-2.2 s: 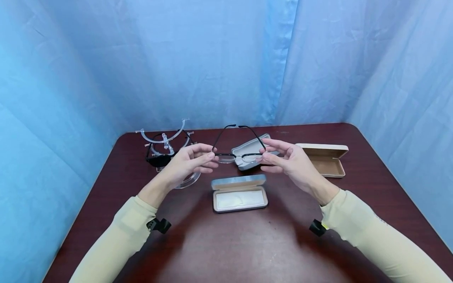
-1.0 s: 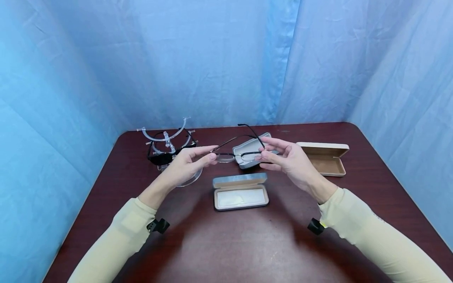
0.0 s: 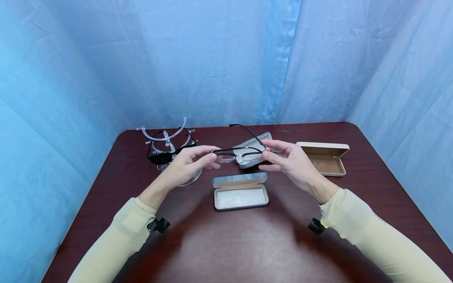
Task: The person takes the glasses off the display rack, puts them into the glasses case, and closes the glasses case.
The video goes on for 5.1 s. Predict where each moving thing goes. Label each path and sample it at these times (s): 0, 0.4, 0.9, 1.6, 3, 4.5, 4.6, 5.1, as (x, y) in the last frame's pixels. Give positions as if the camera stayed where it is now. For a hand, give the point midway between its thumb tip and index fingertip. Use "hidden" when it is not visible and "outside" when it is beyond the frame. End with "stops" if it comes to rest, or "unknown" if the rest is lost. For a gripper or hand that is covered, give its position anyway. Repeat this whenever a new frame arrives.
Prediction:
black-framed clear eyeglasses: (239, 154) (240, 154) (239, 155) (238, 159) (239, 158) (240, 163) (240, 163) (240, 174)
left hand: (222, 154) (222, 154) (223, 154) (222, 157) (223, 155) (224, 162) (224, 163) (224, 177)
right hand: (265, 148) (265, 148) (264, 153) (264, 159) (262, 157) (262, 161) (261, 161) (263, 169)

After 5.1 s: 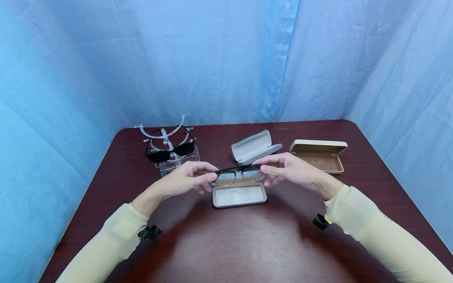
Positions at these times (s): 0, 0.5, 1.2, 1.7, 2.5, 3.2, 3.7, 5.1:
black-framed clear eyeglasses: (239, 172) (240, 187) (238, 190) (239, 192) (238, 191) stops
left hand: (222, 175) (224, 187) (224, 187) (224, 190) (223, 190) (220, 190) (220, 189) (218, 175)
right hand: (261, 167) (260, 182) (259, 188) (260, 189) (260, 187) (264, 186) (266, 186) (265, 169)

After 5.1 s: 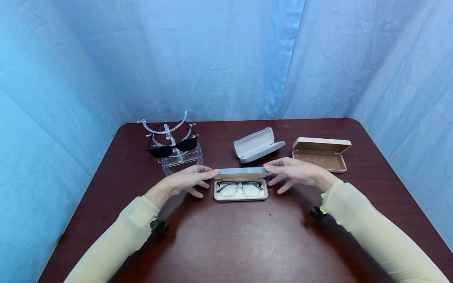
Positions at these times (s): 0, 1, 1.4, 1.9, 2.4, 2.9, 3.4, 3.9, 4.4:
right hand: (268, 167) (266, 172) (267, 174) stops

